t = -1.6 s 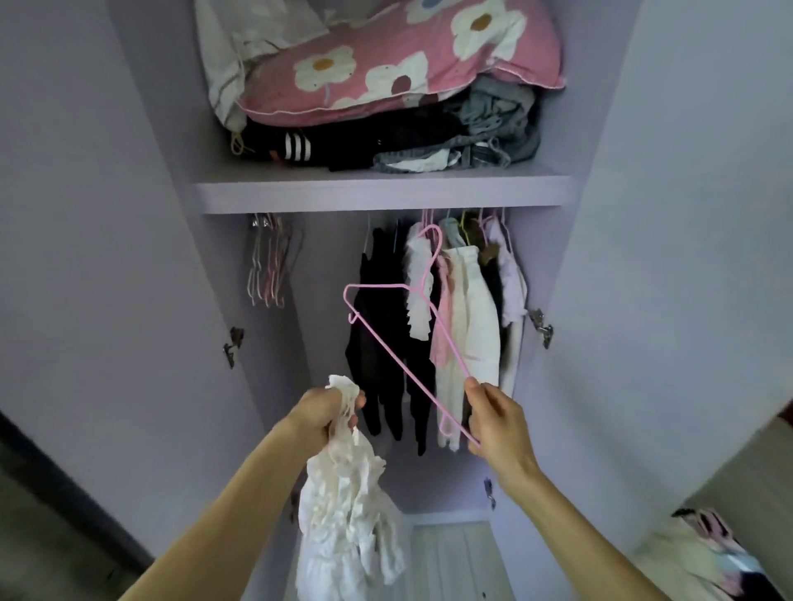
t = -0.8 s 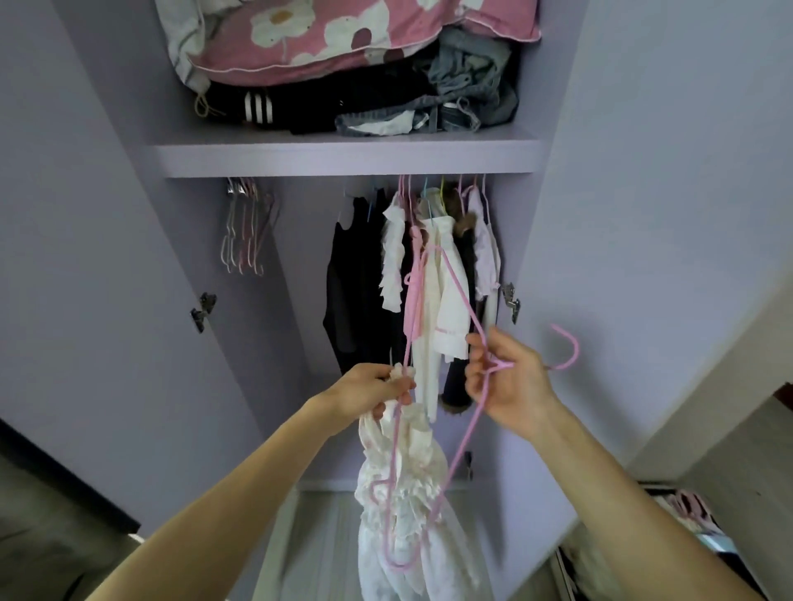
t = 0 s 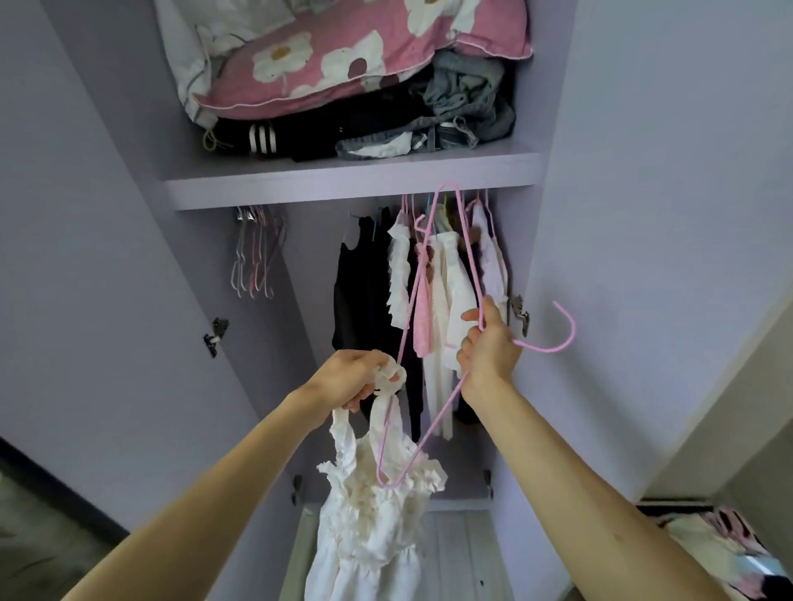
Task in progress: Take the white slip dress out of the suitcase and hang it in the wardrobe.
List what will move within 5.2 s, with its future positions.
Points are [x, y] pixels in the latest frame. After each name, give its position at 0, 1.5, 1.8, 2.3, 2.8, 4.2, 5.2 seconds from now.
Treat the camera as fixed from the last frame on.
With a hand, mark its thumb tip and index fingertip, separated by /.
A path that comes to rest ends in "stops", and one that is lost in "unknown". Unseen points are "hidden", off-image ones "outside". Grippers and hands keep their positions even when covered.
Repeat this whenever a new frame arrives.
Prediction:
white ruffled slip dress: [369, 520] [393, 505] [390, 495] [408, 500] [411, 482] [346, 339] [356, 337]
pink hanger: [440, 335] [394, 354] [383, 355] [373, 350] [367, 323] [335, 246] [331, 261]
left hand: [387, 359]/[399, 384] [270, 380]/[288, 379] [285, 384]/[301, 388] [334, 332]/[332, 321] [325, 292]/[322, 301] [244, 199]/[231, 168] [250, 211]/[229, 171]
right hand: [484, 299]/[467, 319] [382, 317]/[390, 341] [369, 313]/[378, 338] [355, 308]/[367, 304] [461, 335]/[471, 363] [312, 254]/[307, 249] [310, 265]/[314, 269]

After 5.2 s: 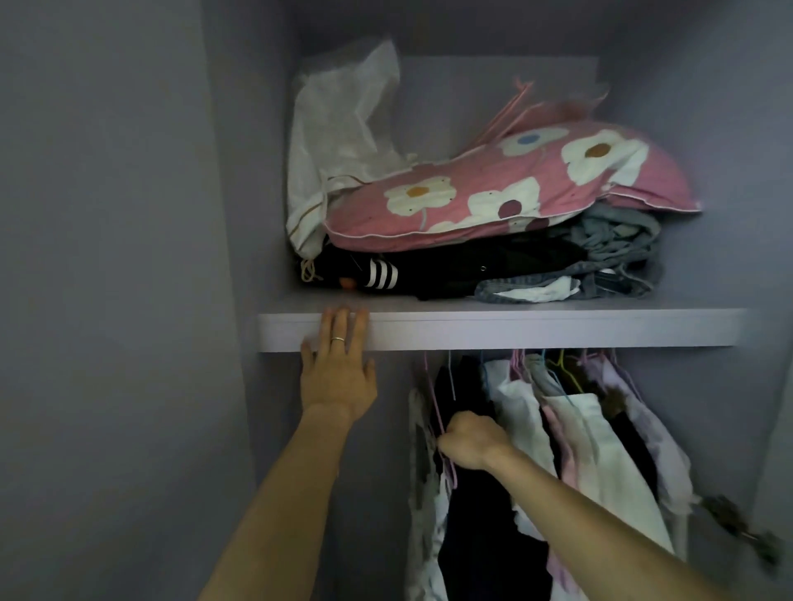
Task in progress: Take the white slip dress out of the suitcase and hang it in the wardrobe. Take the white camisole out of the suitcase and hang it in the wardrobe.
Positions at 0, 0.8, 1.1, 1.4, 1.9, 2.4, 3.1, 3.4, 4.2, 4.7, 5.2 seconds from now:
white ruffled slip dress: [425, 533] outside stops
left hand: [371, 358]/[357, 306] outside outside unknown
right hand: [445, 441]/[453, 449] outside unknown

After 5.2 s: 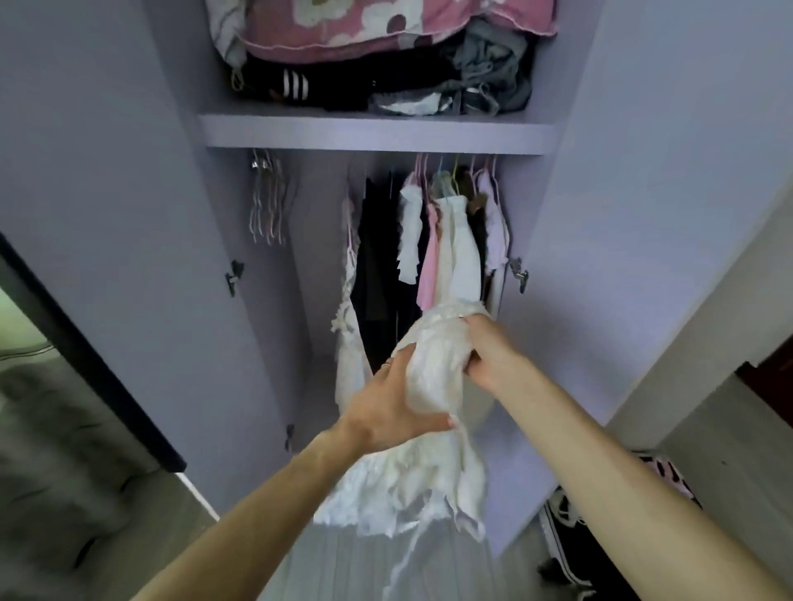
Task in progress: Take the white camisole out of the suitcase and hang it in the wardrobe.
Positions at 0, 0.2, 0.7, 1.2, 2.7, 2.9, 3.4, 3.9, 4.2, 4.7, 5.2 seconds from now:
white lace camisole: [421, 427] [409, 396] [419, 351] [422, 343] [432, 356] [411, 357] [407, 347] [438, 309] [469, 309] [473, 309] [427, 300]
left hand: [458, 416]/[419, 348] [416, 335]/[408, 349] [406, 242]/[403, 257] [407, 305]/[381, 316] [426, 157]/[431, 156] [424, 163]/[427, 160] [359, 188]/[360, 195] [427, 137]/[431, 128] [463, 148]/[473, 149] [463, 159]/[470, 154] [462, 105]/[452, 100]
right hand: [455, 317]/[449, 322] [435, 290]/[428, 298] [458, 332]/[456, 326] [498, 227]/[482, 213] [504, 275]/[503, 280] [510, 289]/[501, 283] [496, 221]/[463, 197] [483, 114]/[486, 126] [484, 107]/[490, 125] [496, 185]/[496, 192] [471, 175]/[446, 175]

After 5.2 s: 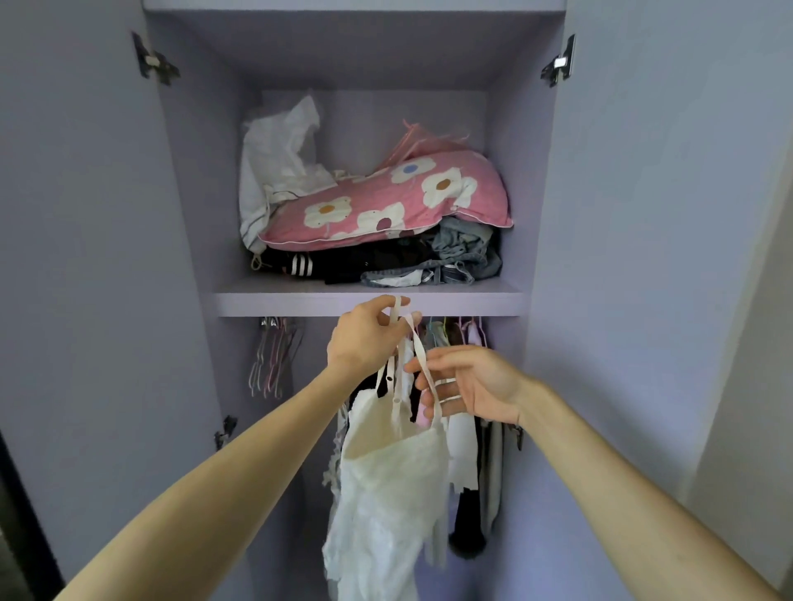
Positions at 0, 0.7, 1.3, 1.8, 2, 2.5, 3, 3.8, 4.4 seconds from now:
white lace camisole: [390, 496] [420, 520] [407, 504] [388, 502] [384, 493] [234, 438] [183, 423] [178, 435] [177, 465]
pale pink wire hanger: hidden hidden hidden hidden hidden hidden [271, 359] [267, 356] [288, 382]
left hand: [418, 309]/[412, 303] [423, 385]/[422, 368] [423, 361]/[420, 358] [361, 363]/[365, 359] [353, 349]/[347, 346] [193, 275]/[197, 251] [167, 309]/[166, 269] [161, 314]/[159, 275] [173, 353]/[173, 362]
right hand: [427, 370]/[403, 371] [429, 348]/[428, 354] [478, 366]/[468, 361] [418, 356]/[423, 362] [390, 345]/[396, 353] [311, 356]/[311, 356] [269, 383]/[275, 375] [272, 353]/[270, 363] [306, 373]/[308, 392]

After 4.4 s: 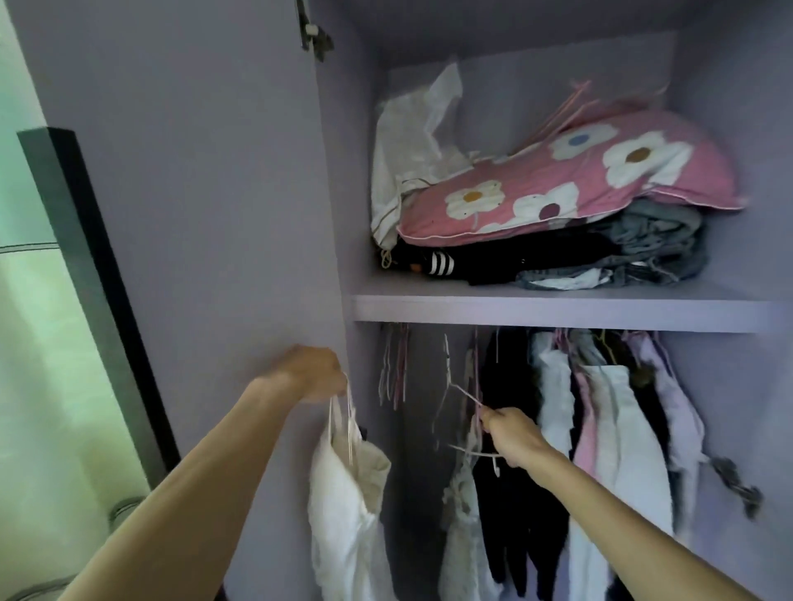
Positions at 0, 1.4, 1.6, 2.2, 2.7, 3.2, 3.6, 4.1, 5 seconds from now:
white lace camisole: [349, 514] outside outside outside outside outside outside [658, 596] outside
pale pink wire hanger: [461, 415] [792, 321] [745, 324] [695, 349] [692, 339] [681, 337] [699, 307] [673, 312] [647, 307]
left hand: [338, 374]/[334, 383] [659, 426]/[653, 417] [680, 423]/[636, 415] [650, 396]/[614, 411] [642, 389]/[612, 410] [596, 444]/[574, 434] [543, 372]/[563, 372] [504, 353]/[520, 342] [571, 272]/[551, 296]
right hand: [481, 405]/[488, 432] outside outside [765, 306]/[727, 283] [767, 300]/[733, 274] [745, 276]/[702, 269] [710, 246]/[725, 282] [708, 257]/[733, 291] [754, 260]/[738, 287]

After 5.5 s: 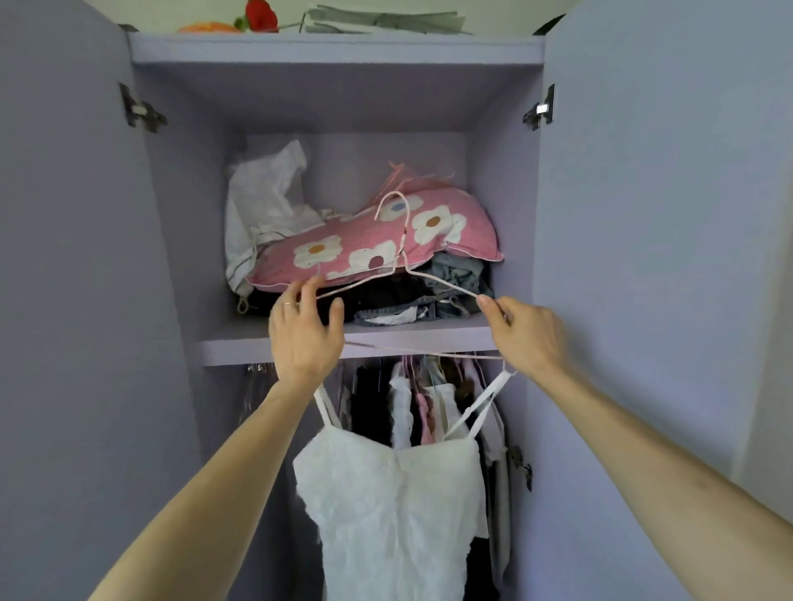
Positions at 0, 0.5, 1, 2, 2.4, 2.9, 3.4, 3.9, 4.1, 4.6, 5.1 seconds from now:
white ruffled slip dress: [335, 594] [335, 594] [335, 594] [335, 594] [335, 594] [335, 594] [335, 594] [335, 594] [287, 469] [314, 483] [354, 497]
pink hanger: hidden hidden [332, 403] [332, 403] [332, 403] [332, 403] [332, 403] [332, 403] [333, 397] [353, 397] [363, 408]
white lace camisole: [394, 514] [378, 432] [399, 418] [268, 518] [289, 492] [294, 476] [299, 465] [297, 482] [304, 484] [320, 487] [340, 487]
pale pink wire hanger: [399, 312] [437, 209] [463, 202] [333, 454] [319, 431] [319, 418] [320, 402] [310, 407] [319, 404] [333, 404] [348, 401]
left hand: [334, 303]/[319, 285] [339, 415]/[360, 427] [379, 450]/[379, 458] [248, 453]/[243, 442] [276, 440]/[276, 433] [281, 420]/[277, 411] [284, 411]/[276, 402] [299, 408]/[308, 401] [308, 404]/[321, 393] [332, 398]/[341, 400] [354, 404]/[357, 398]
right hand: [484, 297]/[509, 330] [535, 224]/[545, 272] [554, 227]/[557, 274] [352, 448]/[351, 454] [326, 435]/[320, 438] [321, 421]/[318, 419] [317, 409]/[322, 408] [315, 420]/[310, 421] [322, 410]/[326, 422] [361, 412]/[366, 421] [377, 418]/[372, 407]

